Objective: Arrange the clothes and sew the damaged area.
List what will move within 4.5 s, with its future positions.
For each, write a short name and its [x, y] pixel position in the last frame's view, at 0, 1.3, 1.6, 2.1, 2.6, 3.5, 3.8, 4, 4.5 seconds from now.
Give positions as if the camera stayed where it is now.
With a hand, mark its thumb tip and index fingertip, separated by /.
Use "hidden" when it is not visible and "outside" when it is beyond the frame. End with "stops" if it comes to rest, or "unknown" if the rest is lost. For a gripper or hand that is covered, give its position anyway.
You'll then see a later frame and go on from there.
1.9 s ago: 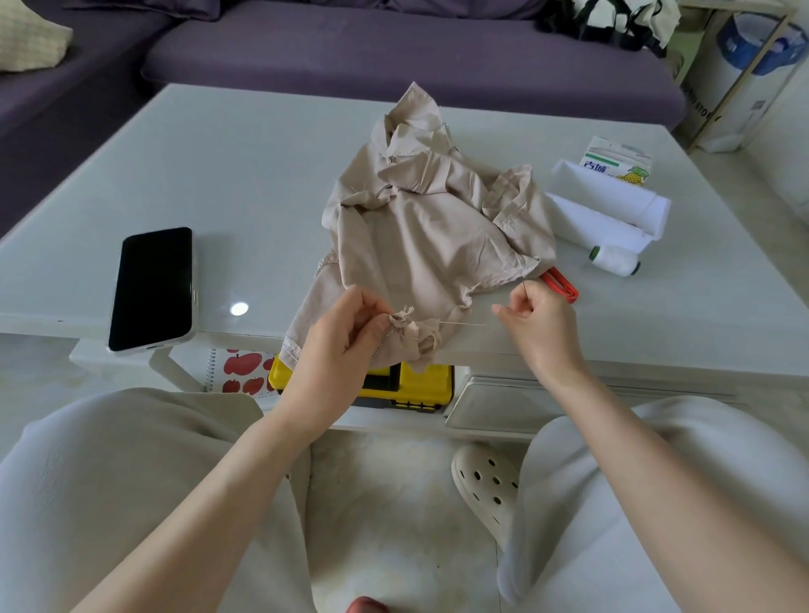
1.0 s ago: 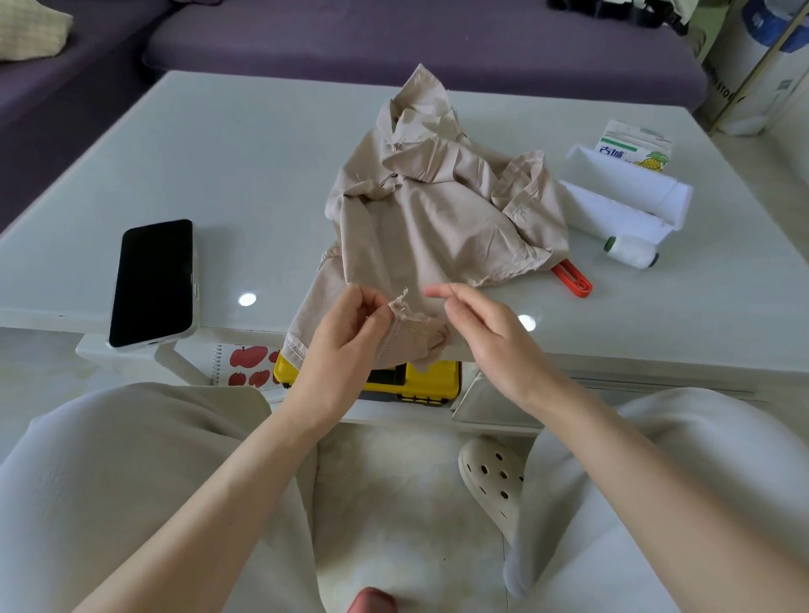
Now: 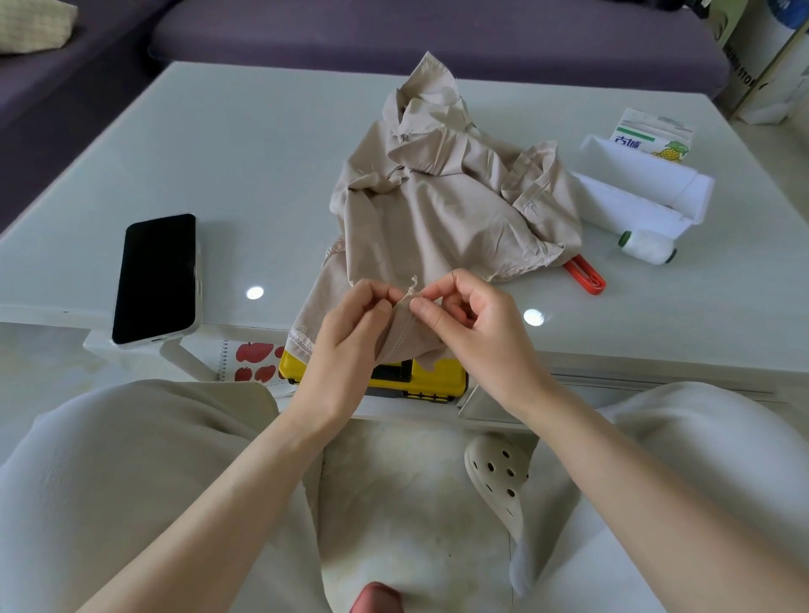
left hand: [387, 299]/[412, 310] [403, 292]/[408, 301] [393, 291]/[403, 302] [390, 288]/[403, 304] [400, 296]/[414, 313] [408, 300]/[417, 320] [405, 296]/[416, 314] [409, 302]/[421, 318] [410, 305]/[424, 320]
right hand: [413, 299]/[419, 307] [430, 299]/[424, 294] [424, 308]/[419, 308] [423, 310]/[416, 314] [417, 317]/[411, 322] [413, 311]/[407, 319] [432, 303]/[415, 307] [420, 309]/[404, 316] [418, 312]/[410, 317]

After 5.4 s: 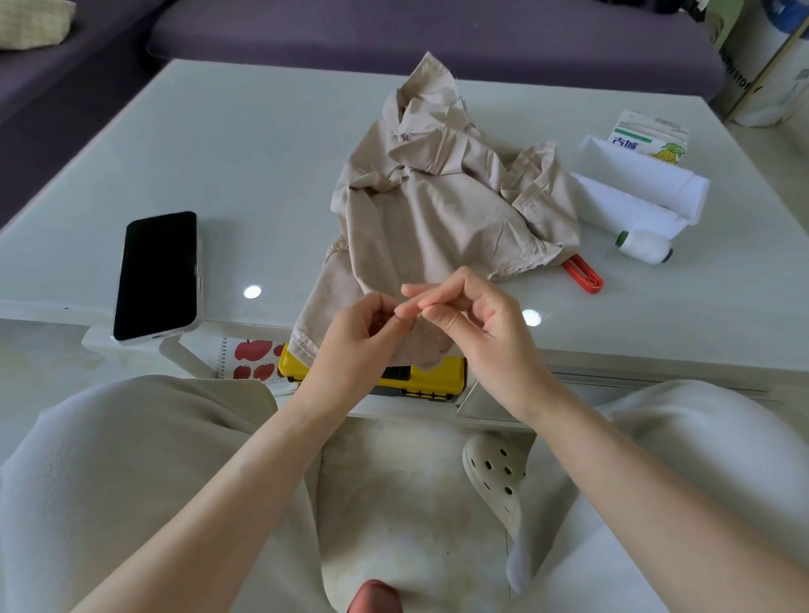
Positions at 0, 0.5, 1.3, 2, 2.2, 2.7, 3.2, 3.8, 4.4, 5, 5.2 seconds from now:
beige shirt: [436, 205] [433, 209] [423, 218] [425, 218] [426, 218] [429, 212] [432, 207] stops
sewing needle with white thread: [417, 306] [429, 351] [422, 308] [446, 368] [456, 321] [421, 293] [415, 302] [414, 304] [411, 308] [367, 312] [355, 305]
left hand: [412, 302]/[411, 325] [379, 282]/[389, 299] [375, 283]/[382, 303] [372, 280]/[377, 300] [381, 283]/[386, 297] [382, 282]/[387, 297] [388, 290]/[393, 296] [388, 293]/[391, 301] [389, 304]/[392, 306] [389, 299]/[390, 300] [379, 291]/[381, 294]
right hand: [421, 307]/[422, 312] [433, 343]/[431, 365] [400, 322]/[407, 341] [436, 367]/[437, 372] [473, 315]/[445, 311] [431, 290]/[434, 301] [428, 305]/[432, 315] [428, 307]/[430, 318] [422, 309]/[426, 318] [415, 316]/[400, 304] [407, 330]/[387, 317]

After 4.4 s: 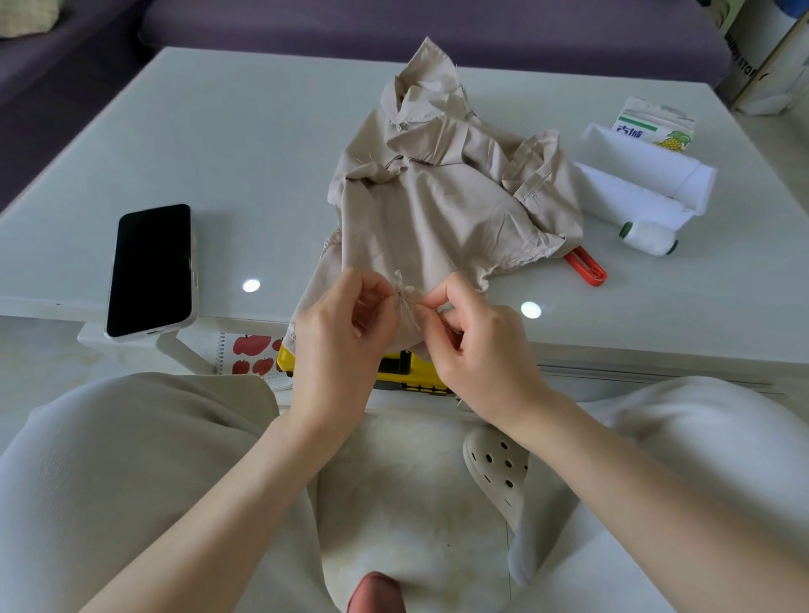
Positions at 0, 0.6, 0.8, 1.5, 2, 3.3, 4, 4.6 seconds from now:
beige shirt: [434, 196] [432, 196] [433, 195] [432, 197] [432, 197] [434, 216] stops
sewing needle with white thread: [411, 302] [366, 306] [353, 300] [401, 270] [433, 296] [506, 296] [490, 302] [535, 316]
left hand: [388, 299]/[392, 300] [388, 293]/[390, 294] [378, 285]/[380, 288] [394, 301]/[405, 305] [408, 320]/[425, 325] [405, 341]/[410, 355] [409, 339]/[414, 352] [401, 327]/[409, 339]
right hand: [422, 303]/[426, 313] [415, 310]/[400, 298] [407, 325]/[386, 311] [451, 264]/[425, 290] [437, 285]/[426, 298] [508, 309]/[499, 327] [481, 299]/[491, 323] [534, 283]/[536, 303]

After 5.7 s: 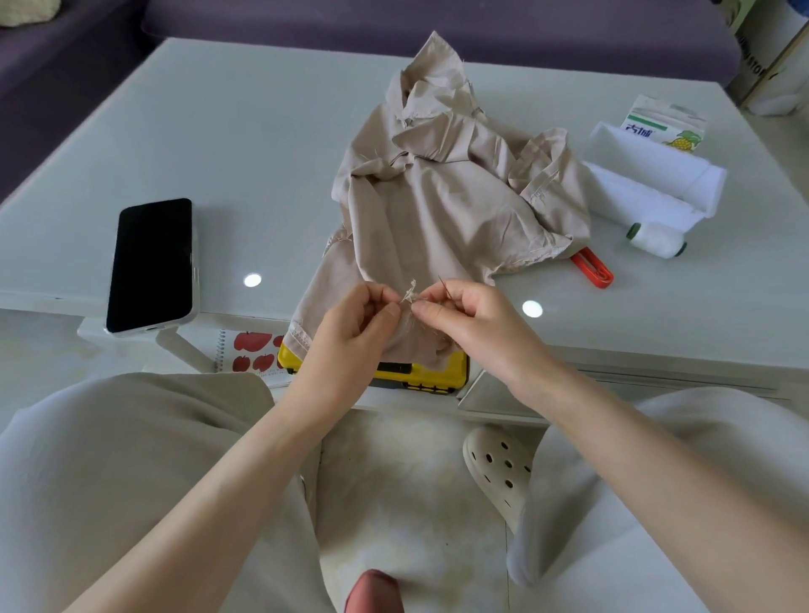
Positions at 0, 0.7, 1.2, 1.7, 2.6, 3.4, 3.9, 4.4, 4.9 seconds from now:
left hand: [396, 300]/[408, 308] [387, 297]/[395, 309] [384, 295]/[392, 314] [390, 295]/[396, 323] [414, 321]/[423, 332] [408, 308]/[425, 323] [388, 290]/[417, 311] [402, 306]/[426, 324] [400, 309]/[411, 330]
right hand: [408, 301]/[406, 314] [433, 302]/[407, 311] [413, 322]/[411, 335] [410, 323]/[408, 338] [408, 329]/[406, 339] [415, 314]/[410, 331] [413, 312]/[409, 329] [416, 313]/[404, 315] [415, 316]/[405, 317]

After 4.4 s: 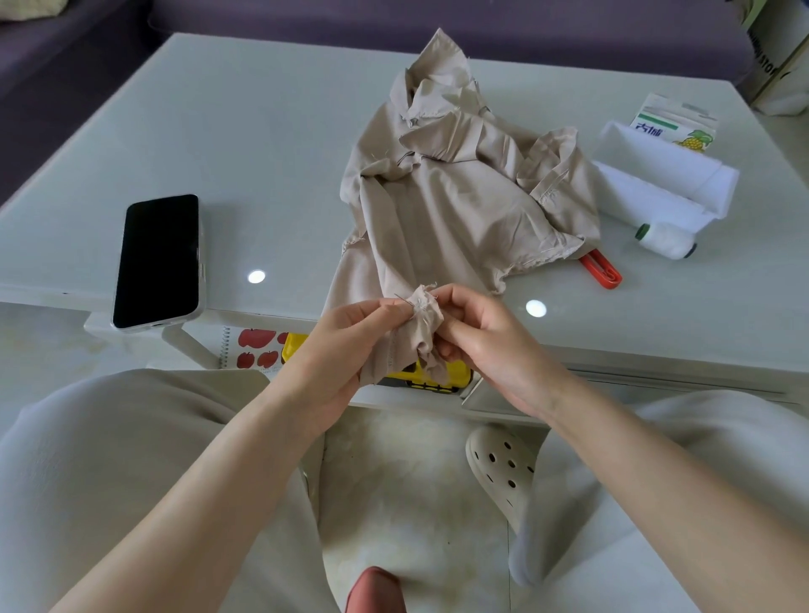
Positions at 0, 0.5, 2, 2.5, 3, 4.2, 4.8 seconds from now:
sewing needle with white thread: hidden hidden [444, 275] [491, 254] [482, 318] [468, 337] [507, 285]
left hand: [409, 305]/[433, 324] [407, 308]/[417, 329] [419, 310]/[430, 331] [402, 304]/[409, 320] [403, 303]/[410, 319] [385, 283]/[390, 300] [386, 294]/[394, 306]
right hand: [423, 313]/[411, 314] [421, 315]/[411, 317] [440, 285]/[432, 284] [482, 281]/[484, 289] [445, 323]/[436, 340] [467, 321]/[458, 336] [512, 280]/[509, 310]

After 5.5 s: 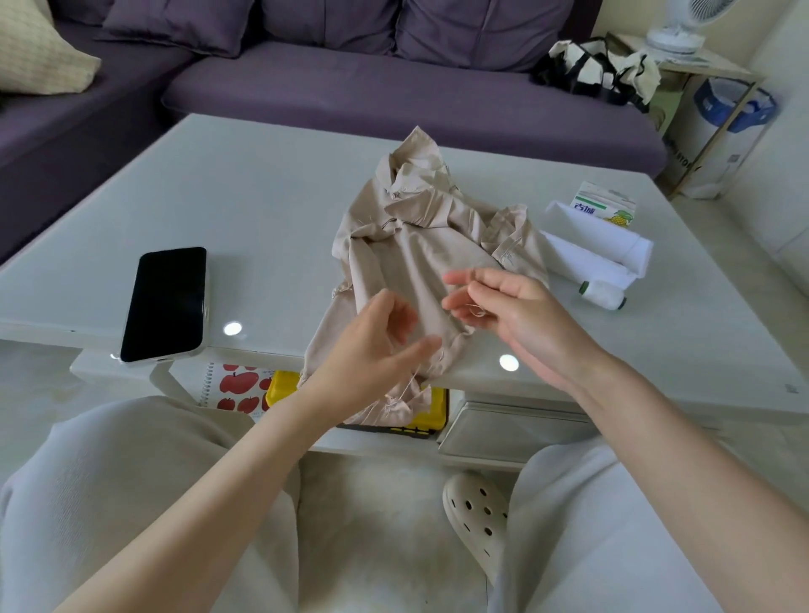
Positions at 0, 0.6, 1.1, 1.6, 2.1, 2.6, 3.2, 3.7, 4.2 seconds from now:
beige shirt: [421, 262] [421, 262] [421, 262] [427, 245] [431, 243] [426, 244] [429, 247] stops
sewing needle with white thread: [475, 307] [513, 226] [497, 203] [498, 243] [456, 231] [428, 280] [441, 268] [452, 258] hidden
left hand: [442, 337]/[417, 322] [367, 286]/[377, 283] [412, 337]/[405, 327] [449, 301]/[437, 329] [434, 257]/[417, 284] [404, 241]/[408, 262] [428, 264]/[427, 283] [436, 279]/[430, 298] [404, 260]/[391, 279]
right hand: [466, 285]/[439, 281] [507, 226]/[486, 221] [494, 201]/[474, 197] [500, 247]/[481, 251] [459, 236]/[447, 241] [434, 280]/[422, 279] [437, 292]/[419, 291] [451, 266]/[442, 266] [442, 289]/[442, 296]

